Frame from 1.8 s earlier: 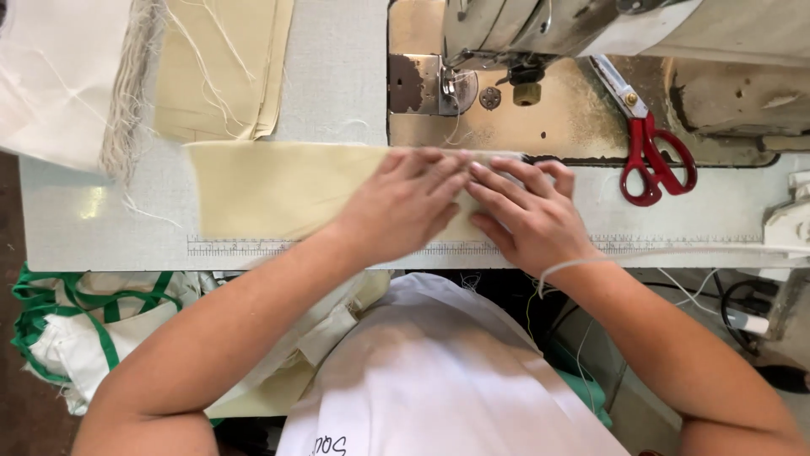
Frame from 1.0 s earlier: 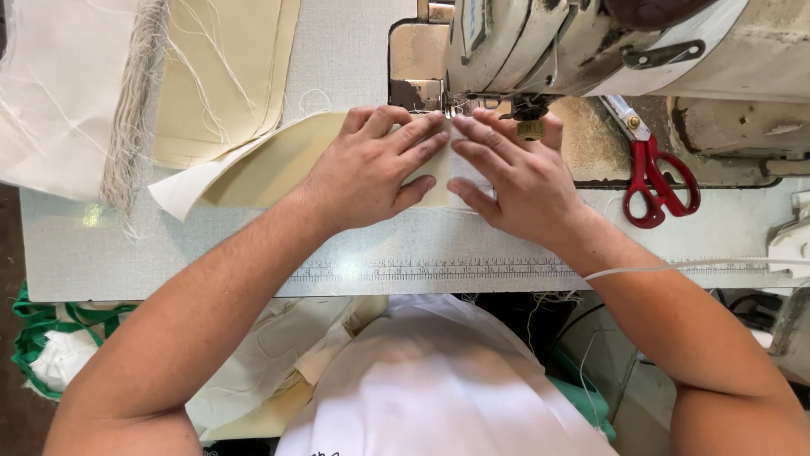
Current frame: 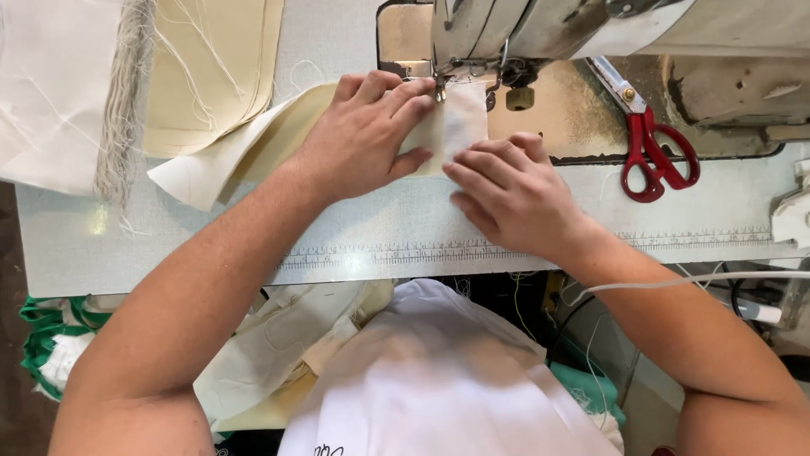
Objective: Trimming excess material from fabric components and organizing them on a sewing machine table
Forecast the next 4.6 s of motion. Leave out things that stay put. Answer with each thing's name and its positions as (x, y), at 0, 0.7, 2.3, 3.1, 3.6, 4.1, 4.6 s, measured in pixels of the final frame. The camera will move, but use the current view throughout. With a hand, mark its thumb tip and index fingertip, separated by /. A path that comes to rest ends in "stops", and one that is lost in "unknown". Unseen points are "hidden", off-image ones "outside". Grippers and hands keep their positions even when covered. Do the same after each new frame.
beige fabric strip with white end: (310, 137) (313, 105) (337, 133) (350, 232) (263, 276) (258, 282) (255, 294)
red-handled scissors: (642, 130) (642, 130) (642, 130) (501, 255) (548, 225) (514, 189) (466, 205)
left hand: (431, 153)/(435, 105) (433, 132)/(430, 79) (390, 21)/outside (385, 195)/(328, 139) (338, 282)/(353, 222) (333, 279)/(351, 252) (335, 306)/(354, 279)
right hand: (454, 185)/(448, 164) (448, 172)/(442, 142) unknown

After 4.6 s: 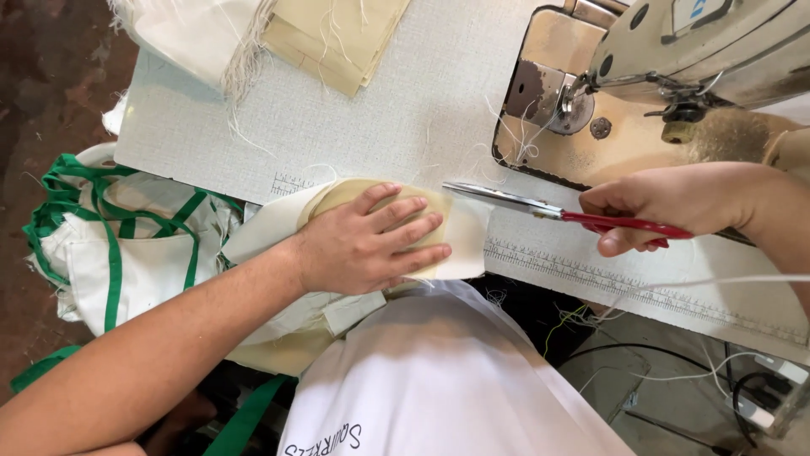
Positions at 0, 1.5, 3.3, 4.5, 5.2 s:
beige fabric strip with white end: (348, 231) (475, 115) hidden (553, 47) (553, 47)
red-handled scissors: (567, 215) (722, 176) (727, 170) stops
folded white fabric piece: hidden hidden hidden outside (521, 73)
left hand: (419, 267)/(446, 248) (491, 196)/(513, 81) unknown
right hand: (596, 253)/(623, 239) (623, 122)/(626, 110) (544, 230)/(553, 213) outside (608, 147)/(599, 150)

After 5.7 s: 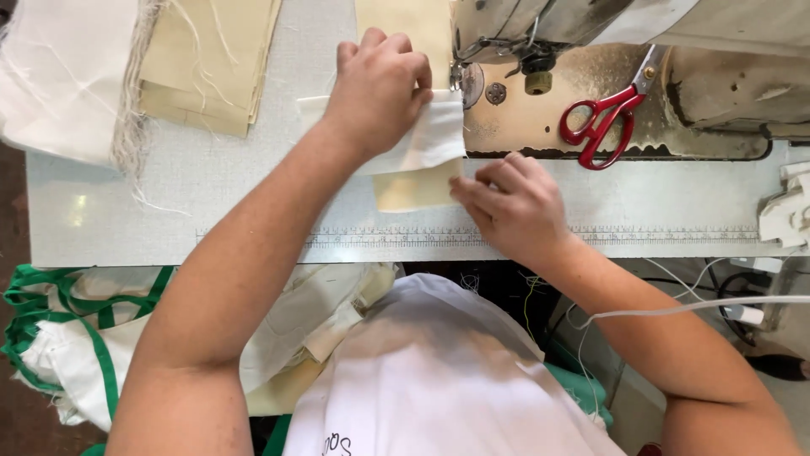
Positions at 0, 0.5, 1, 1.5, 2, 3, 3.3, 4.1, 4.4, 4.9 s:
beige fabric strip with white end: (408, 32) (408, 32) (405, 46) (404, 54) (404, 53) (407, 68) (408, 61) (413, 54) stops
folded white fabric piece: (386, 133) (405, 140) (386, 145) (378, 145) (375, 147) (373, 140) (372, 130) (374, 119) (373, 117) (374, 108)
left hand: (430, 91)/(423, 86) (421, 68)/(417, 70) (429, 103)/(407, 98) (424, 110)/(409, 101) (428, 107)/(413, 101) (434, 106)/(444, 49) (434, 100)/(446, 45) (437, 92)/(445, 45) (441, 89)/(443, 40) (438, 149)/(430, 147)
right hand: (458, 182)/(459, 183) (457, 196)/(450, 186) (450, 220)/(448, 213) (446, 229)/(448, 216) (444, 233)/(450, 215) (464, 92)/(464, 96) (478, 91)/(483, 91) (515, 78)/(518, 57) (507, 92)/(525, 94) (472, 207)/(447, 198)

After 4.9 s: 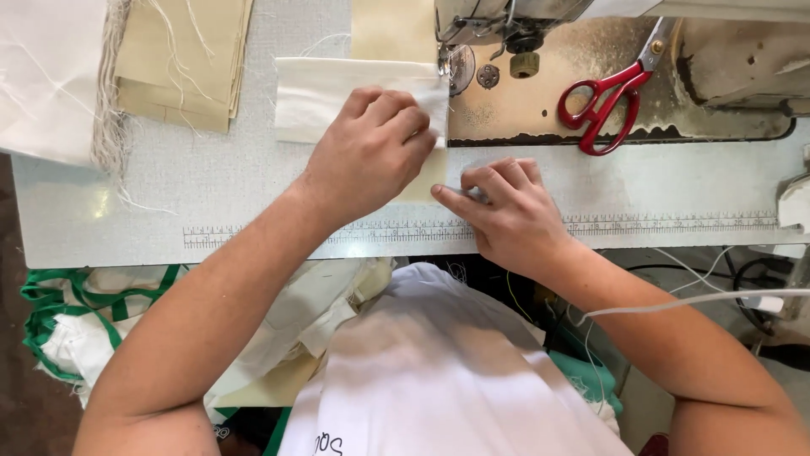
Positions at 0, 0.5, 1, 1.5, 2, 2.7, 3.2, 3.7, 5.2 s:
beige fabric strip with white end: (396, 38) (396, 36) (399, 31) (394, 33) (397, 28) (396, 35) (396, 32) outside (262, 106)
folded white fabric piece: (359, 103) (361, 107) (363, 106) (361, 107) (363, 102) (361, 100) (363, 99) (361, 63) (356, 153)
left hand: (428, 142)/(420, 140) (428, 144)/(422, 147) (438, 169)/(438, 132) (436, 169)/(439, 131) (439, 163)/(442, 128) (424, 155)/(431, 135) (428, 179)/(429, 138) (433, 155)/(430, 110) (424, 113)/(385, 37)

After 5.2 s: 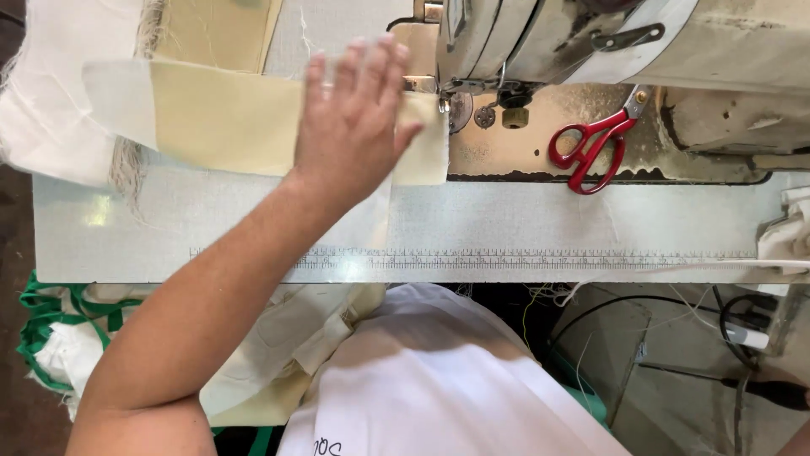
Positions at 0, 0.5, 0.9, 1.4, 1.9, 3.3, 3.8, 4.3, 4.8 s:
beige fabric strip with white end: (268, 124) (270, 131) (268, 127) (267, 124) (261, 93) (377, 230) (390, 224) (384, 223) (382, 219)
folded white fabric piece: (354, 171) (352, 176) (349, 168) (350, 166) (351, 136) (419, 181) (427, 181) (418, 180) (427, 173)
left hand: (420, 136)/(386, 65) (437, 173)/(424, 102) (373, 167)/(380, 117) (416, 146)/(419, 123) (430, 142)/(429, 88) (413, 165)/(386, 125) (440, 164)/(424, 96) (411, 126)/(397, 74) (449, 131)/(453, 142)

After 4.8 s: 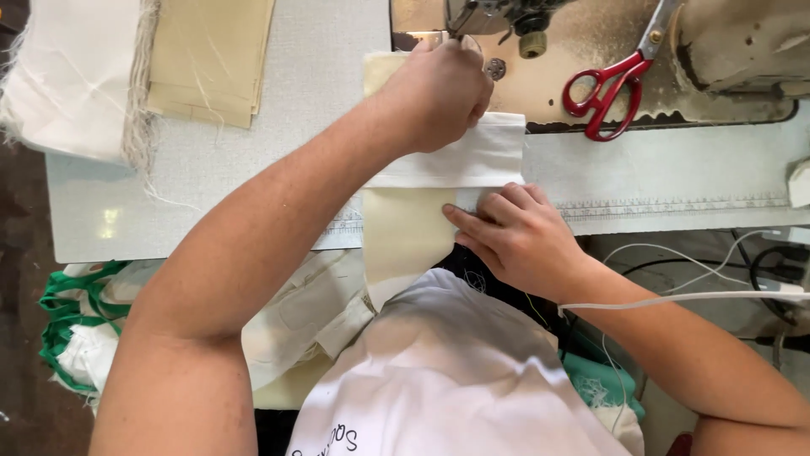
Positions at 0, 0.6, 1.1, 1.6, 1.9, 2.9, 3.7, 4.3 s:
beige fabric strip with white end: (405, 196) (411, 181) (410, 184) (411, 177) (413, 178) (414, 177) (412, 174) (420, 150)
folded white fabric piece: (445, 152) (416, 115) (412, 151) (395, 154) (394, 142) (401, 139) (400, 135) (408, 98)
left hand: (466, 107)/(470, 118) (410, 99)/(425, 89) (418, 168)/(429, 90) (428, 217)/(427, 161) (434, 195)/(430, 131) (448, 191)/(450, 126) (438, 160)/(437, 127) (441, 131)/(437, 89)
right hand: (461, 235)/(448, 212) (460, 229)/(448, 212) (447, 235)/(447, 213) (449, 242)/(447, 209) (449, 242)/(446, 210) (451, 241)/(459, 216) (446, 168)/(452, 127) (449, 127)/(454, 79)

